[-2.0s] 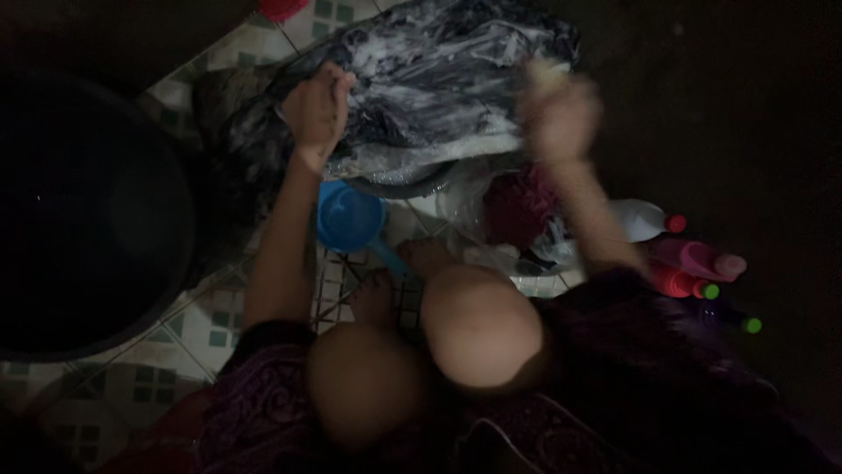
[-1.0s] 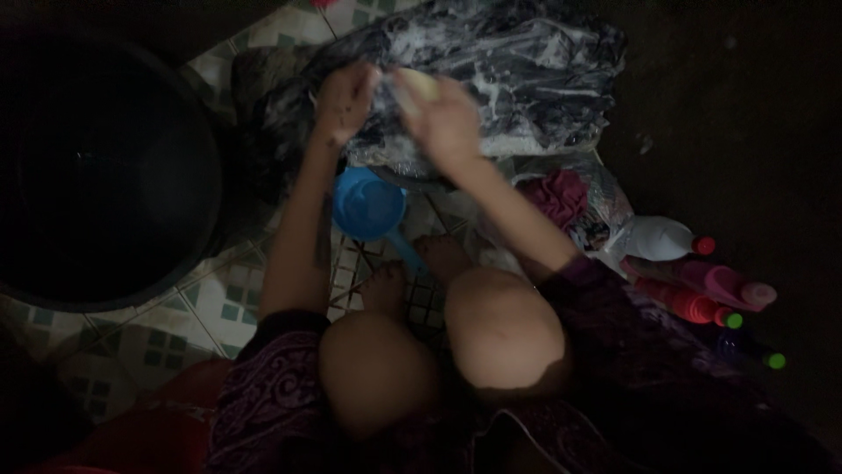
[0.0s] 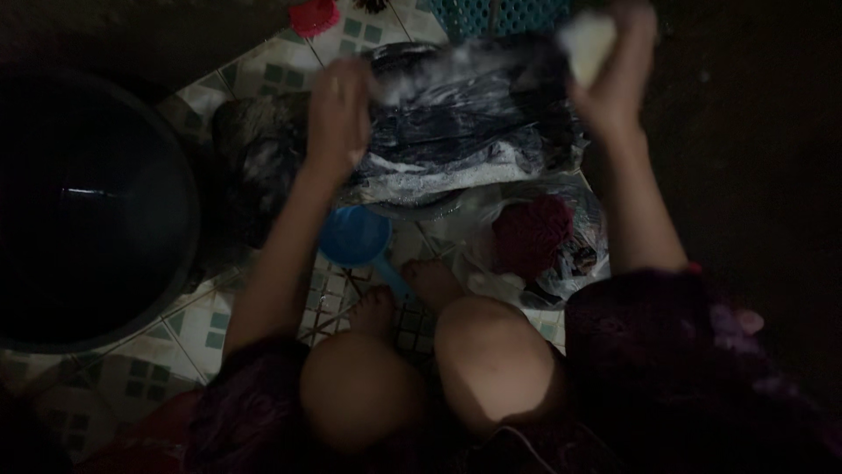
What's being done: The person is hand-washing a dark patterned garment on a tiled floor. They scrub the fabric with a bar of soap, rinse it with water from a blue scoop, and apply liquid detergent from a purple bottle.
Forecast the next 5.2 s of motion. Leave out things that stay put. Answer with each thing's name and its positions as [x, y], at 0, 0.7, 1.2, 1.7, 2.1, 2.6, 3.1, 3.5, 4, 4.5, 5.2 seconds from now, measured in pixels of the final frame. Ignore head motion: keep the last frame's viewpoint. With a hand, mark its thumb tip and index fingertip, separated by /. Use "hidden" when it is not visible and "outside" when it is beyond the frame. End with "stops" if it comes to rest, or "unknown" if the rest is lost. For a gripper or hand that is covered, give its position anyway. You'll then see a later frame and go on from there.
dark patterned garment: [421, 108] [420, 139] [427, 117] [425, 118] [435, 115] [439, 140] [431, 135] [435, 136] [431, 134] [428, 139] [434, 142]
cream scrub brush with blue bristles: [587, 46] [543, 88] [594, 37] [582, 56] [597, 71] [618, 53] [466, 127] [505, 103] [452, 107] [511, 106] [521, 115]
left hand: [363, 91]/[373, 85] [409, 141]/[397, 147] [406, 145]/[400, 137] [413, 133]/[401, 140] [418, 132]/[405, 126] [447, 98]/[456, 82] [439, 169]/[448, 152] [439, 172]/[448, 152] [440, 169]/[443, 151] [435, 171]/[437, 157] [438, 171]/[438, 157]
right hand: [576, 65]/[598, 26] [520, 96]/[539, 74] [558, 66]/[583, 39] [558, 77]/[573, 52] [568, 89]/[609, 53] [594, 72]/[636, 41] [482, 137]/[498, 114] [503, 121]/[511, 89] [467, 124]/[478, 111] [502, 127]/[523, 114] [547, 121]/[560, 111]

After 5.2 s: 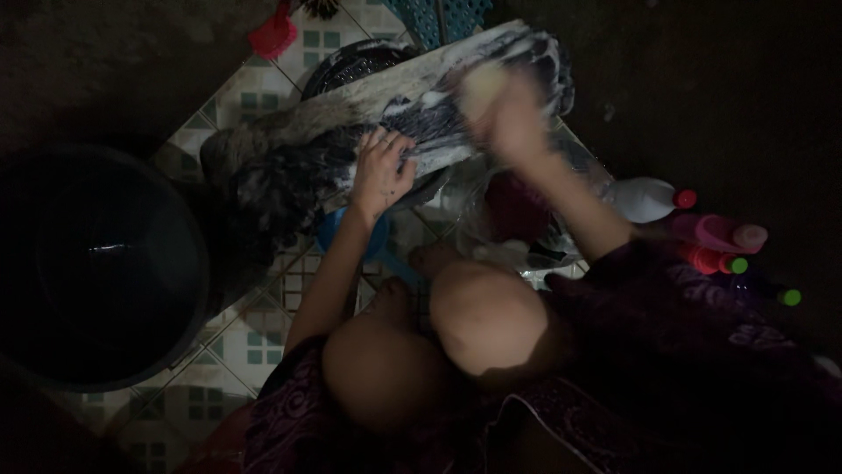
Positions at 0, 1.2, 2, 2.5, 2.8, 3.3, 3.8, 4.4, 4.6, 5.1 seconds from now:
dark patterned garment: [401, 134] [400, 144] [419, 135] [433, 92] [462, 42] [398, 152] [412, 115] [418, 130] [424, 149] [408, 156]
cream scrub brush with blue bristles: [483, 90] [540, 57] [567, 75] outside outside [526, 49] [478, 99] [513, 86] [526, 103] [479, 130]
left hand: [413, 162]/[409, 149] [293, 193]/[268, 161] [343, 156]/[307, 136] [310, 90]/[283, 93] [268, 87]/[229, 76] [320, 130]/[273, 102] [338, 107]/[309, 82] [314, 147]/[318, 127] [322, 166]/[297, 158] [352, 195]/[301, 147]
right hand: [509, 90]/[520, 77] [519, 75]/[552, 39] [541, 99]/[577, 54] [569, 26]/outside outside [521, 85]/[539, 25] [466, 123]/[471, 76] [497, 109]/[488, 99] [501, 123]/[507, 111] [487, 155]/[478, 98]

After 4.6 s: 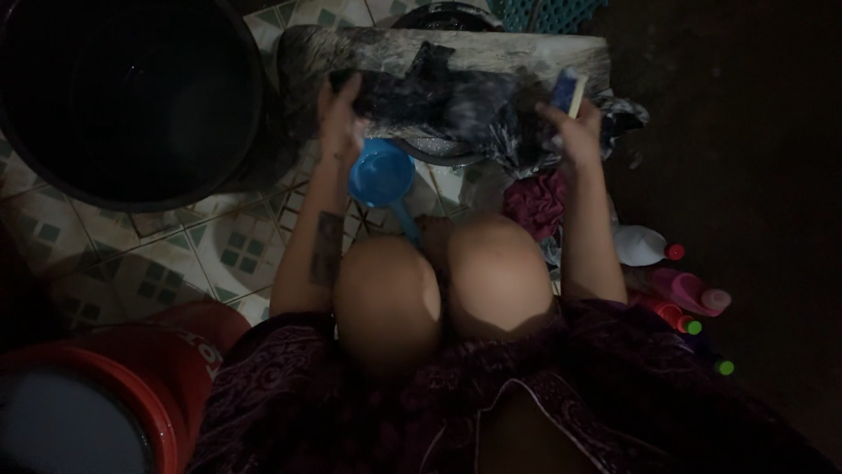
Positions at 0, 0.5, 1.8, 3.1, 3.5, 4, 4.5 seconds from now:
dark patterned garment: [460, 105] [446, 101] [467, 115] [448, 91] [464, 89] [441, 87] [472, 70]
cream scrub brush with blue bristles: [568, 95] [518, 103] [414, 85] outside outside [456, 16] [351, 83]
left hand: [361, 81]/[336, 71] [381, 115]/[350, 52] [378, 130]/[391, 88] [393, 115]/[385, 116] [391, 125]/[385, 121] [394, 128]/[399, 113] [392, 138]/[398, 122]
right hand: [540, 105]/[548, 99] [518, 126]/[527, 77] [412, 112]/[414, 72] [430, 14]/outside [496, 19]/outside [439, 53]/[447, 21] [362, 91]/[357, 70]

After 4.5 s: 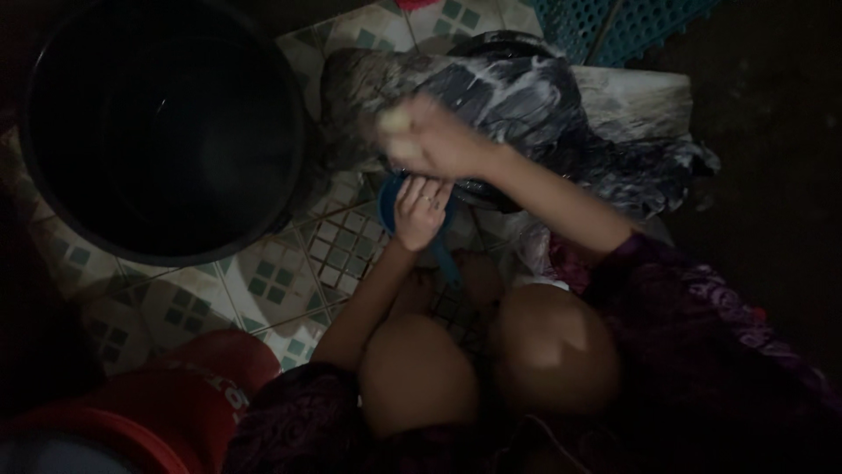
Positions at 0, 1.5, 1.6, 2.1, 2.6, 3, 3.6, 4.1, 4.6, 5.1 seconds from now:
dark patterned garment: [533, 125] [507, 144] [509, 147] [526, 133] [493, 145] [493, 142] [507, 134] [536, 178] [620, 139] [608, 111]
cream scrub brush with blue bristles: [397, 128] [560, 55] [544, 58] [438, 131] [518, 55] [496, 30] [648, 114] [557, 197] [803, 181] [784, 65]
left hand: [440, 190]/[448, 176] [432, 180]/[437, 185] [431, 183]/[436, 187] [431, 178]/[435, 180] [426, 182]/[431, 183] [424, 180]/[432, 181] [419, 124]/[400, 99] [547, 149]/[541, 149] [425, 14]/outside [490, 61]/outside
right hand: [409, 137]/[404, 114] [532, 89]/[536, 59] [519, 84]/[534, 61] [456, 139]/[447, 117] [492, 89]/[484, 62] [472, 57]/[477, 44] [619, 137]/[654, 106] [541, 219]/[547, 175] [784, 191]/[799, 141] [736, 92]/[770, 19]

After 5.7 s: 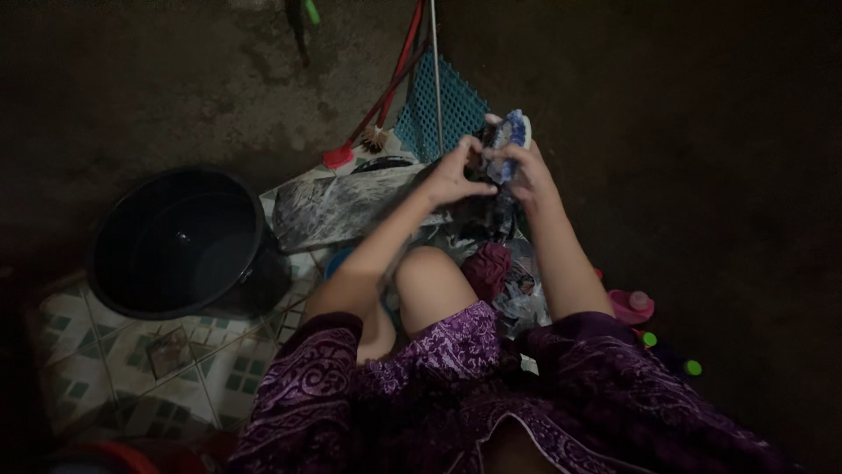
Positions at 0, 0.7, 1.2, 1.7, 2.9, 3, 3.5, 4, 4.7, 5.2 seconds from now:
dark patterned garment: [497, 198] [503, 201] [495, 148] [388, 185] [403, 194] [390, 199] [387, 205] [382, 206] [377, 183] [388, 210]
cream scrub brush with blue bristles: [508, 142] [523, 230] [593, 174] [491, 145] hidden hidden [509, 178] [534, 166] [557, 165] [483, 231]
left hand: [491, 188]/[480, 151] [522, 146]/[527, 150] [462, 124]/[440, 89] [307, 171]/[300, 148] [289, 217]/[284, 159] [283, 220]/[276, 173] [303, 225]/[283, 201] [298, 216]/[286, 196] [240, 152]/[236, 141] [371, 212]/[371, 211]
right hand: [498, 152]/[489, 118] [513, 240]/[522, 216] [570, 180]/[604, 158] [485, 167]/[498, 136] [521, 150]/[533, 124] [507, 152]/[523, 126] [502, 196]/[514, 173] [522, 181]/[534, 165] [543, 179]/[552, 149] [471, 248]/[474, 220]

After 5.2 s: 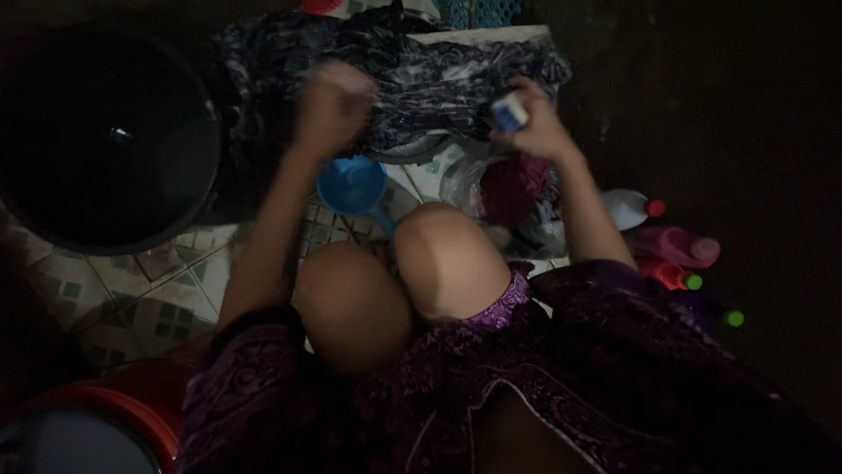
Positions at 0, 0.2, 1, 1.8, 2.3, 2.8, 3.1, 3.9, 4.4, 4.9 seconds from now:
dark patterned garment: [388, 86] [375, 85] [384, 77] [387, 76] [374, 82] [369, 82] [369, 76] [370, 76] [372, 83] [375, 75]
cream scrub brush with blue bristles: [510, 112] [496, 127] [574, 80] [587, 33] [432, 80] [488, 41] [516, 25] [521, 23] [487, 62] [423, 72]
left hand: [367, 90]/[367, 88] [418, 134]/[416, 119] outside [385, 134]/[385, 135] [413, 136]/[395, 53] [414, 138]/[391, 54] [415, 137]/[391, 50] [412, 139]/[386, 55] stops
right hand: [494, 135]/[500, 97] [496, 150]/[485, 108] [547, 106]/[538, 67] [563, 43]/[598, 20] [422, 97]/[414, 61] [473, 54]/[501, 39] [499, 39]/[509, 5] [502, 39]/[511, 15] [470, 76]/[497, 62] [419, 95]/[407, 67]

